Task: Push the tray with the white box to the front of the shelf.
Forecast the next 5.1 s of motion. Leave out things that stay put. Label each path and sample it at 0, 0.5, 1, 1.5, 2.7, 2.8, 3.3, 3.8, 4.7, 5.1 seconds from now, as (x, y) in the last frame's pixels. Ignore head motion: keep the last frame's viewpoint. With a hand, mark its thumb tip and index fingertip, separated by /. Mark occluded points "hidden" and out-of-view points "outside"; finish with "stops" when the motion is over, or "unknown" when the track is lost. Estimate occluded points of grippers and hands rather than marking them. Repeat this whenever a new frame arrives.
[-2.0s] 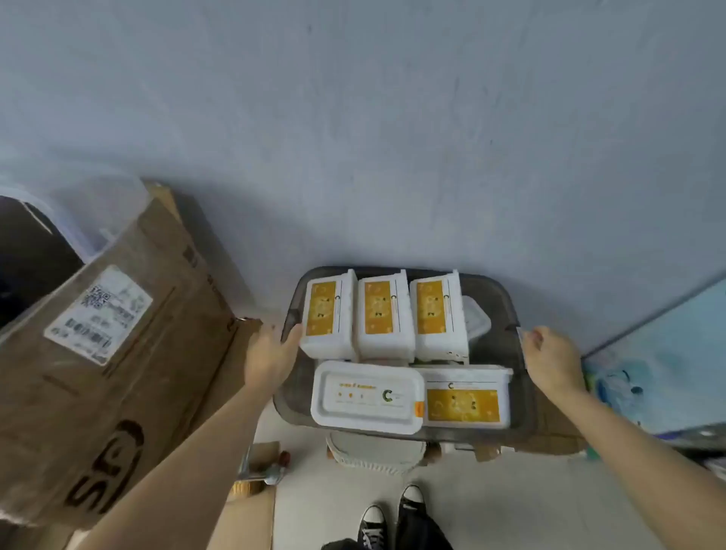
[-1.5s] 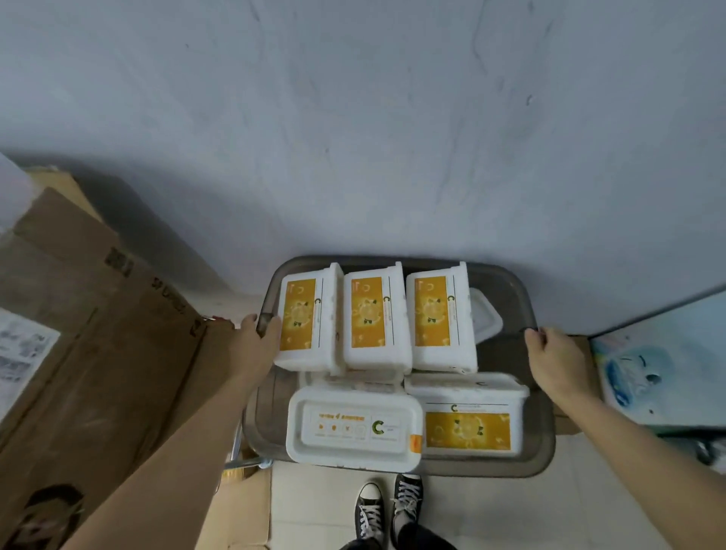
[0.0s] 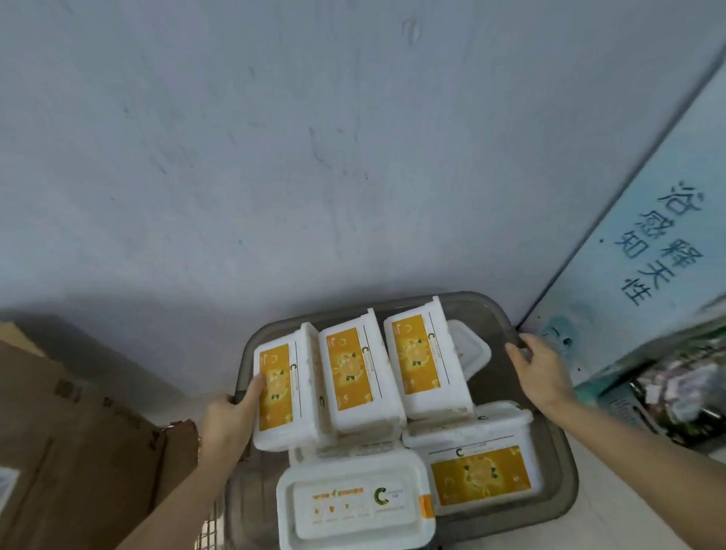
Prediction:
translucent gray plastic tray: (399, 431) (540, 484) outside outside outside outside hidden hidden hidden hidden
white box with yellow label: (355, 502) (461, 528) outside outside outside outside outside hidden hidden hidden
white box with yellow label: (288, 388) (412, 377) (725, 463) outside outside hidden hidden hidden hidden hidden
white box with yellow label: (360, 374) (501, 393) outside outside hidden hidden hidden hidden hidden hidden
white box with yellow label: (428, 361) (598, 417) outside outside hidden hidden hidden hidden hidden hidden
white box with yellow label: (476, 459) outside outside outside hidden hidden hidden hidden hidden hidden
left hand: (260, 375)/(254, 407) (389, 347)/(364, 379) (670, 407)/(615, 432) outside outside outside unknown
right hand: (509, 344)/(518, 336) outside outside outside unknown

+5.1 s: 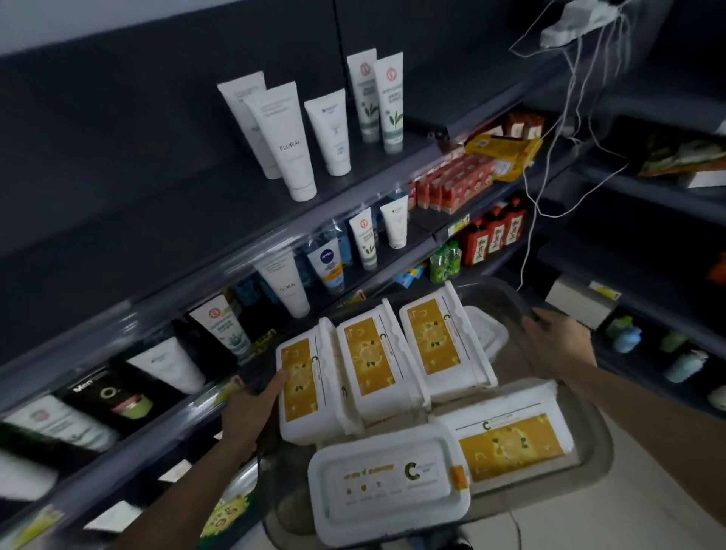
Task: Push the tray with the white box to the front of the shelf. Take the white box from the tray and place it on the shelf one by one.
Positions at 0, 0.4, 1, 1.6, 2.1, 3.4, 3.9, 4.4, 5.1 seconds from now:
translucent gray plastic tray: (429, 414) (424, 395) (424, 387) (419, 383) (420, 381) (410, 383) stops
white box with yellow label: (389, 483) (402, 455) (409, 437) (403, 432) (410, 432) (428, 432) (428, 432) (428, 432) (428, 422)
white box with yellow label: (382, 361) (378, 354) (376, 346) stops
white box with yellow label: (446, 341) (438, 327) (429, 313) (426, 310) (421, 308) (413, 306) stops
white box with yellow label: (505, 434) (501, 397) (493, 369) (487, 364) stops
left hand: (288, 366)/(278, 393) (284, 376)/(276, 414) (293, 368)/(292, 408) (292, 368)/(292, 406) (296, 375)/(299, 413) (313, 384)/(272, 405) (321, 359)/(312, 371) (381, 411)/(374, 399) (386, 416)/(382, 418)
right hand: (526, 318)/(523, 321) (502, 300)/(503, 298) (488, 290)/(487, 289) (490, 297)/(483, 291) (486, 294)/(479, 285) (472, 291)/(469, 297) (414, 320)/(409, 306) (464, 390)/(469, 369) (485, 380)/(475, 386)

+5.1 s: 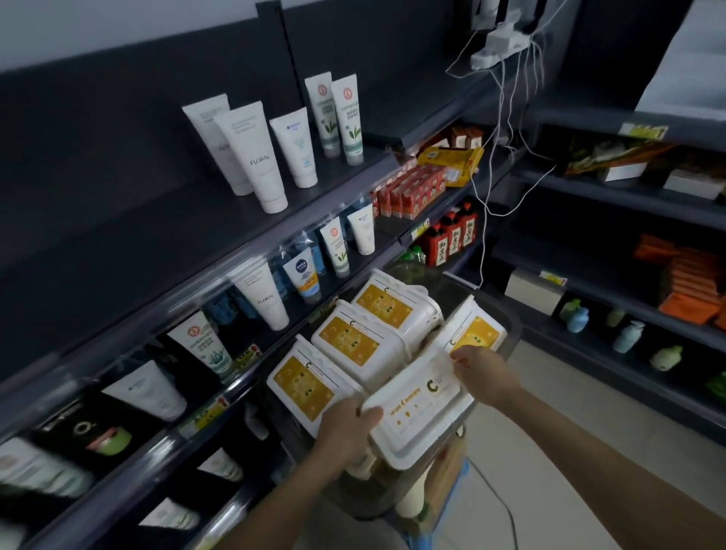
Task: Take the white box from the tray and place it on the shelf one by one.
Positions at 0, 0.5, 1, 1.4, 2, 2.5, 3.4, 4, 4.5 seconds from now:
white box with yellow label: (417, 406) (381, 342) (197, 227) (40, 245) outside outside outside stops
left hand: (379, 405)/(374, 409) (326, 333)/(324, 347) (115, 200)/(89, 225) outside outside outside outside (280, 335)/(279, 322) (307, 316)/(301, 339)
right hand: (464, 359)/(456, 366) (438, 301)/(428, 311) (275, 182)/(265, 186) (103, 196)/(95, 192) (4, 242)/outside outside outside (352, 325)/(348, 313) (399, 334)/(400, 354)

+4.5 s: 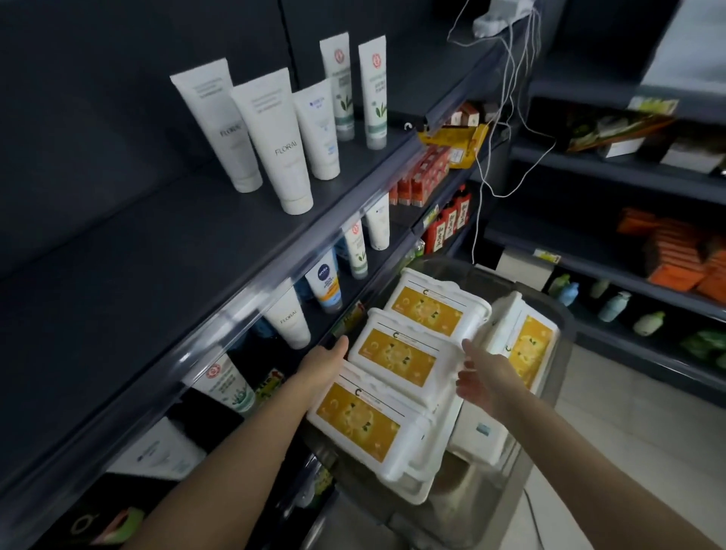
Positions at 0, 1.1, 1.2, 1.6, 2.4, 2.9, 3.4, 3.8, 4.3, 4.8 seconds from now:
white box with yellow label: (366, 421) (373, 418) (371, 411) (336, 401) (275, 307) (1, 301) outside outside stops
white box with yellow label: (405, 357) (420, 361) (428, 368) (415, 383) (409, 247) (207, 227) (83, 243) (64, 225) stops
left hand: (346, 334)/(336, 359) (352, 371)/(345, 366) (349, 363)/(334, 355) (309, 352)/(287, 352) (191, 217)/(184, 216) outside outside outside (266, 294)/(251, 275) (387, 359)/(373, 351)
right hand: (460, 346)/(459, 367) (467, 352)/(461, 371) (468, 352)/(463, 370) (431, 375)/(441, 376) (480, 235)/(478, 249) (251, 219)/(268, 226) (100, 223)/(119, 227) (101, 230)/(109, 227) (362, 281)/(355, 272) (490, 331)/(483, 317)

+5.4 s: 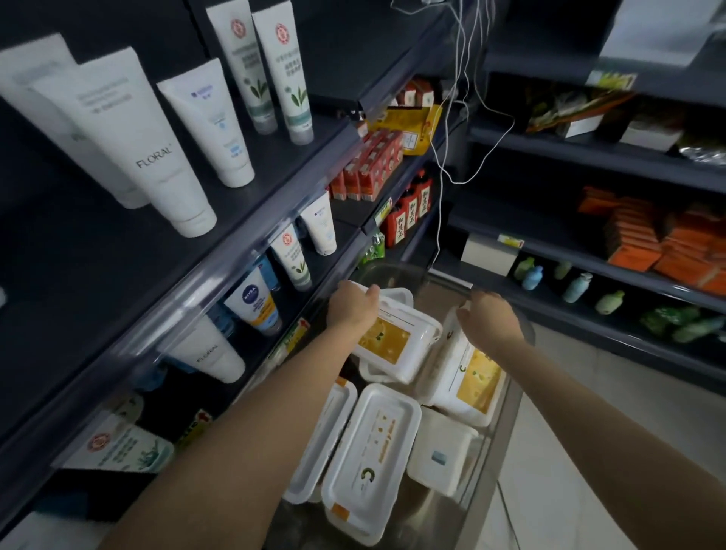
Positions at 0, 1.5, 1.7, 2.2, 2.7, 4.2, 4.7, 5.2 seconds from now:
white box with yellow label: (391, 337) (279, 350) (183, 347) outside outside outside stops
white box with yellow label: (467, 374) (433, 356) (330, 349) outside outside outside stops
white box with yellow label: (321, 440) (321, 440) (321, 440) (321, 440) (321, 440) (321, 440) (319, 432) (314, 425)
left hand: (372, 284)/(350, 286) (242, 304)/(226, 310) (82, 286)/(62, 303) outside outside (314, 402)/(302, 390) (327, 422)/(318, 420) (308, 418)/(293, 426)
right hand: (465, 310)/(470, 310) (431, 276)/(440, 278) (334, 214)/(335, 219) outside outside/(8, 237) (425, 360)/(428, 375) (388, 411)/(397, 405) (404, 394)/(419, 397)

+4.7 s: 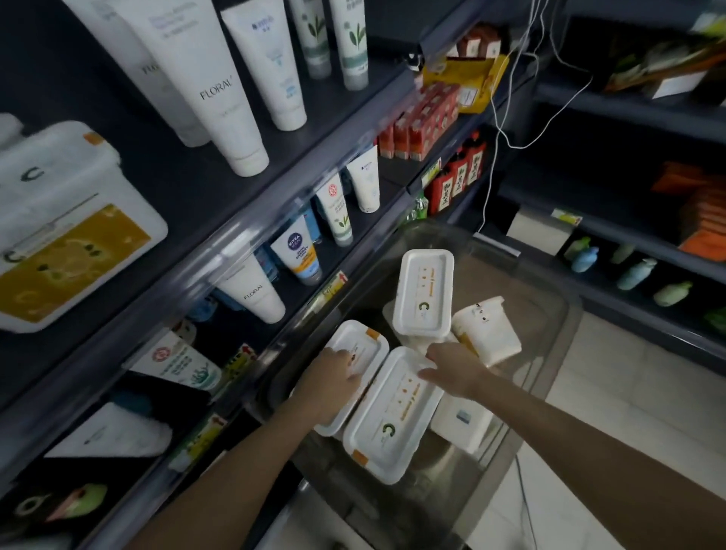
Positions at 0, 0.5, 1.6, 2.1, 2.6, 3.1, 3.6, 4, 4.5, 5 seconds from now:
white box with yellow label: (349, 376) (346, 371) (342, 356) (260, 301) outside outside outside outside stops
white box with yellow label: (394, 413) (398, 399) (438, 308) (361, 149) outside outside outside outside outside hidden
left hand: (358, 369)/(349, 366) (341, 363)/(326, 369) (320, 332)/(305, 348) (208, 259)/(180, 293) outside outside outside outside (153, 281)/(139, 254) (347, 347)/(334, 347)
right hand: (417, 366)/(427, 363) (436, 351)/(451, 355) (523, 260)/(514, 266) (503, 125)/(487, 144) outside outside outside outside (273, 239)/(291, 262) (465, 322)/(472, 336)

